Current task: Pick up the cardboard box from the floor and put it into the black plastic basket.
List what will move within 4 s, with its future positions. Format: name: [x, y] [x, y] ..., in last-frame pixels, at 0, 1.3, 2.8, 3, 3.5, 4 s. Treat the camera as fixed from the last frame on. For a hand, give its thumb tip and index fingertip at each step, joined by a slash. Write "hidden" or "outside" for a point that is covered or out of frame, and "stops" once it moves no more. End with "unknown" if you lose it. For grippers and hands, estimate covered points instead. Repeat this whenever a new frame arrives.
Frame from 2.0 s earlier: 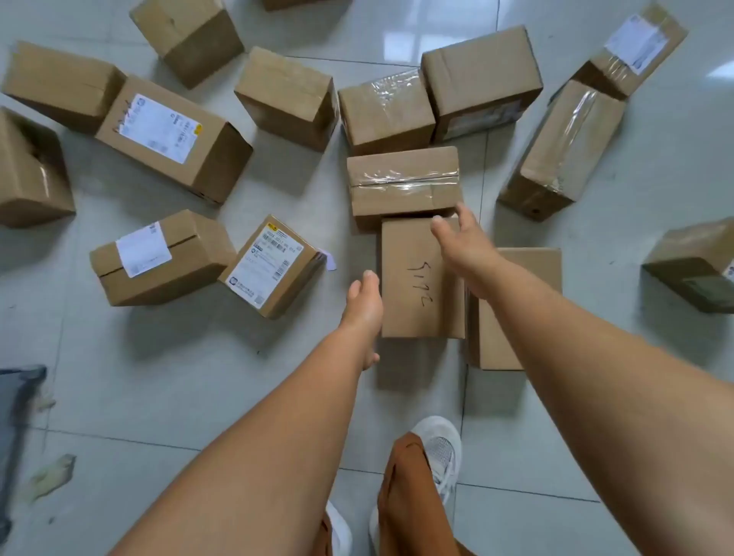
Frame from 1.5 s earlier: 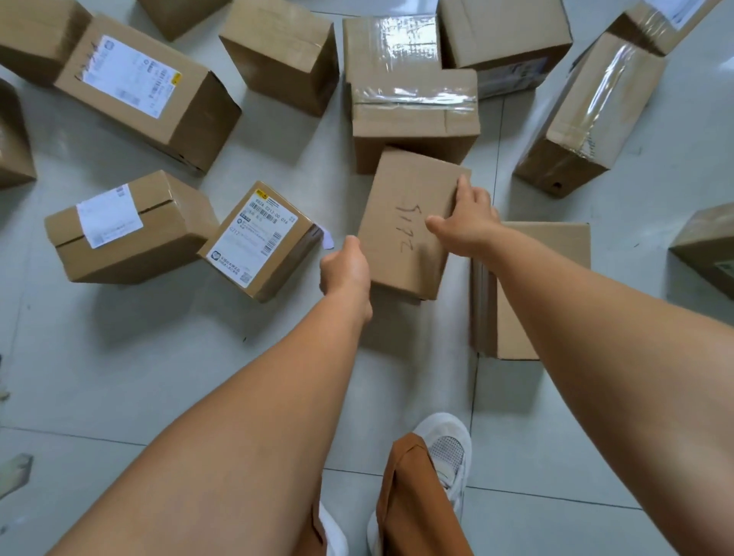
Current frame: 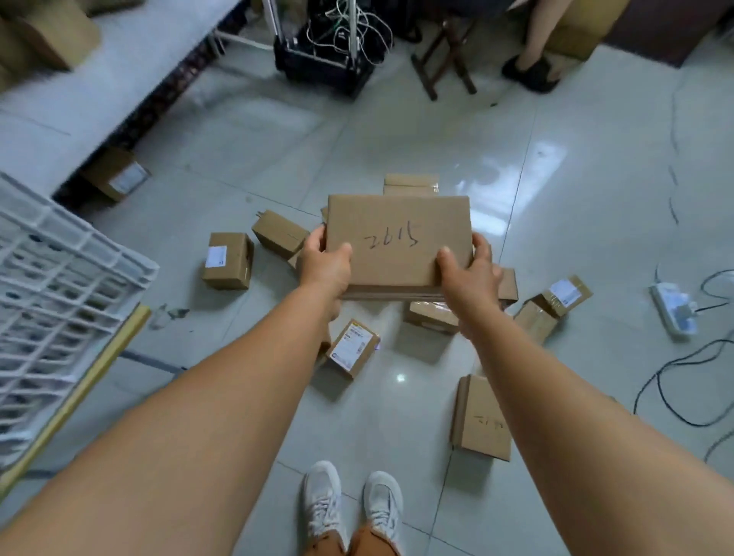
cardboard box marked 2615: [399, 244] hidden outside outside outside outside

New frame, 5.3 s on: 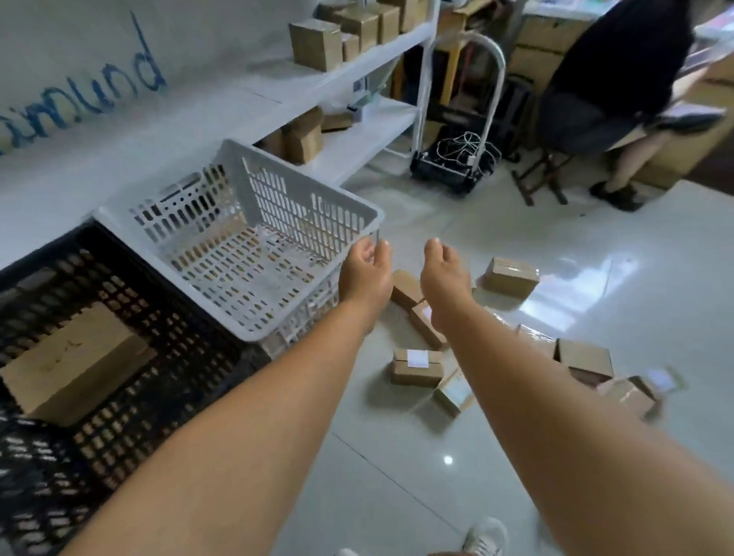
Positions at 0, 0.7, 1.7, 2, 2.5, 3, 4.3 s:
cardboard box marked 2612: hidden [560, 482] [560, 482] [560, 482] [576, 481] [638, 441] [495, 218]
left hand: [383, 238]/[373, 235] [614, 308]/[605, 318] [635, 442]/[623, 430] [605, 453]/[595, 436] [598, 451]/[590, 432] [652, 406]/[649, 390] [483, 224]/[454, 207]
right hand: [436, 240]/[423, 249] [670, 322]/[646, 324] [660, 498]/[659, 508] [621, 504]/[633, 521] [610, 499]/[622, 522] [705, 470]/outside [585, 215]/[591, 192]

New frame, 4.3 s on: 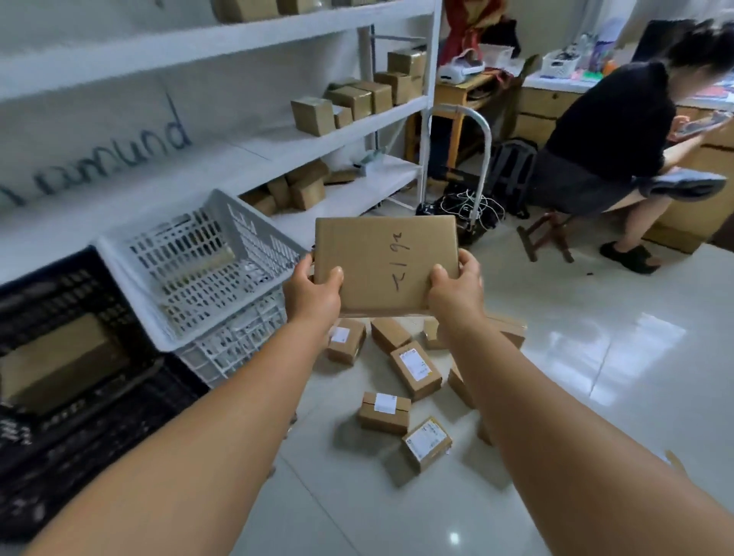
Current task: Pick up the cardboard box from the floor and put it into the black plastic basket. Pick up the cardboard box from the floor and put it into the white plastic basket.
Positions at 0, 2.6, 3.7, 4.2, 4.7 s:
cardboard box marked 2612: [387, 265] [86, 399] [64, 399] stops
left hand: [335, 266]/[322, 251] [49, 404]/[21, 399] [186, 286]/[195, 280] [342, 306]/[341, 309] [370, 343]/[363, 343]
right hand: [437, 266]/[454, 246] [84, 377]/[107, 370] [231, 285]/[224, 299] [391, 307]/[377, 318] [422, 346]/[416, 353]

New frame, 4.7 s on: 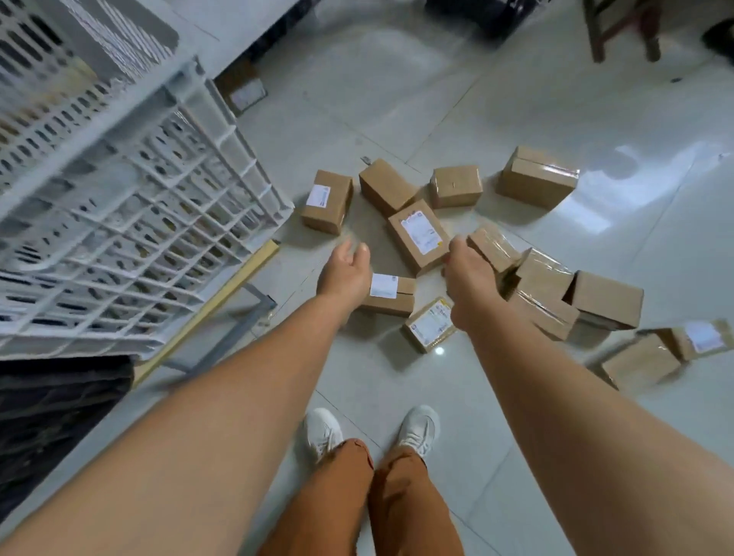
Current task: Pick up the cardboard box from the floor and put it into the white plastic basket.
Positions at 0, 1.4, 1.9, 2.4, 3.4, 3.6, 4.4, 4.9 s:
cardboard box with white label across its seam: [388, 293] [393, 274] [433, 175] [468, 17] outside outside [20, 125] [21, 144]
left hand: [362, 242]/[350, 237] [354, 246]/[357, 259] [355, 109]/[372, 153] outside outside outside outside outside
right hand: [457, 242]/[442, 252] [434, 258]/[425, 268] [519, 141]/[498, 160] outside outside outside [35, 74]/[33, 66] [42, 104]/[38, 88]

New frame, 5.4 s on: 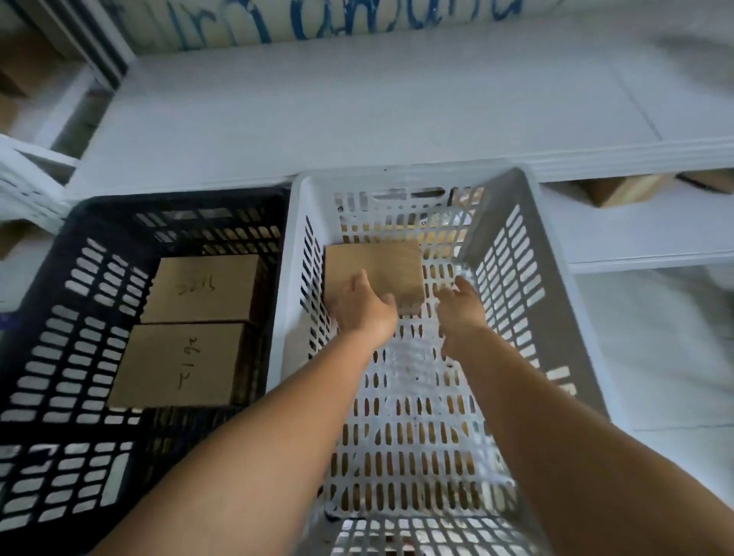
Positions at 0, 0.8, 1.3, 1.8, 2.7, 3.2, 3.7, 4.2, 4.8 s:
labelled cardboard box marked 0236: [576, 551] [576, 551] [576, 551] [576, 551] [576, 551] [577, 547] outside outside hidden
left hand: [386, 292]/[357, 267] outside/[711, 555] outside outside [564, 543]/[554, 505] [561, 521]/[557, 483] outside/[595, 545] outside outside
right hand: [431, 290]/[451, 284] outside outside outside outside outside outside outside unknown

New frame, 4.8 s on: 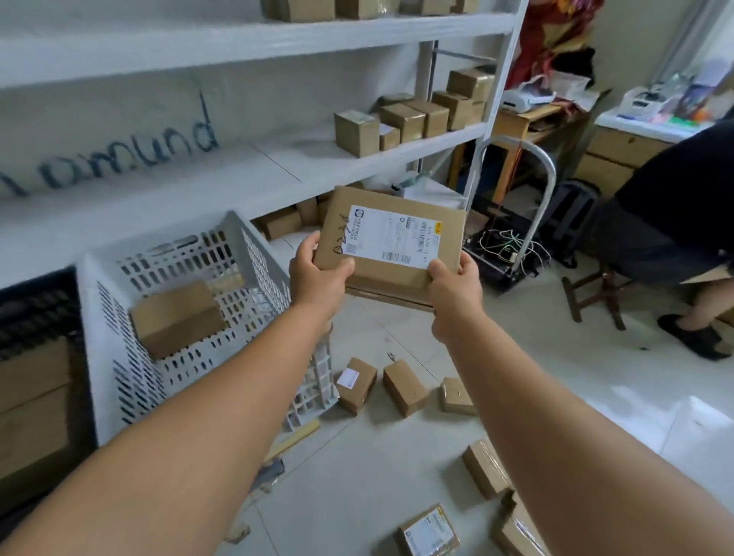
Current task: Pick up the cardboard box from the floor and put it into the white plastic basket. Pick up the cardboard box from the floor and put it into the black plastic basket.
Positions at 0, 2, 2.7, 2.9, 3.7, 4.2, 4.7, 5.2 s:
labelled cardboard box marked 0236: [391, 244] outside outside outside outside hidden hidden hidden
left hand: [348, 259]/[322, 229] outside outside outside [181, 365]/[197, 360] [471, 448]/[468, 450] [464, 493]/[444, 502] [417, 505]/[406, 512]
right hand: [437, 264]/[455, 248] [35, 484]/[48, 489] unknown

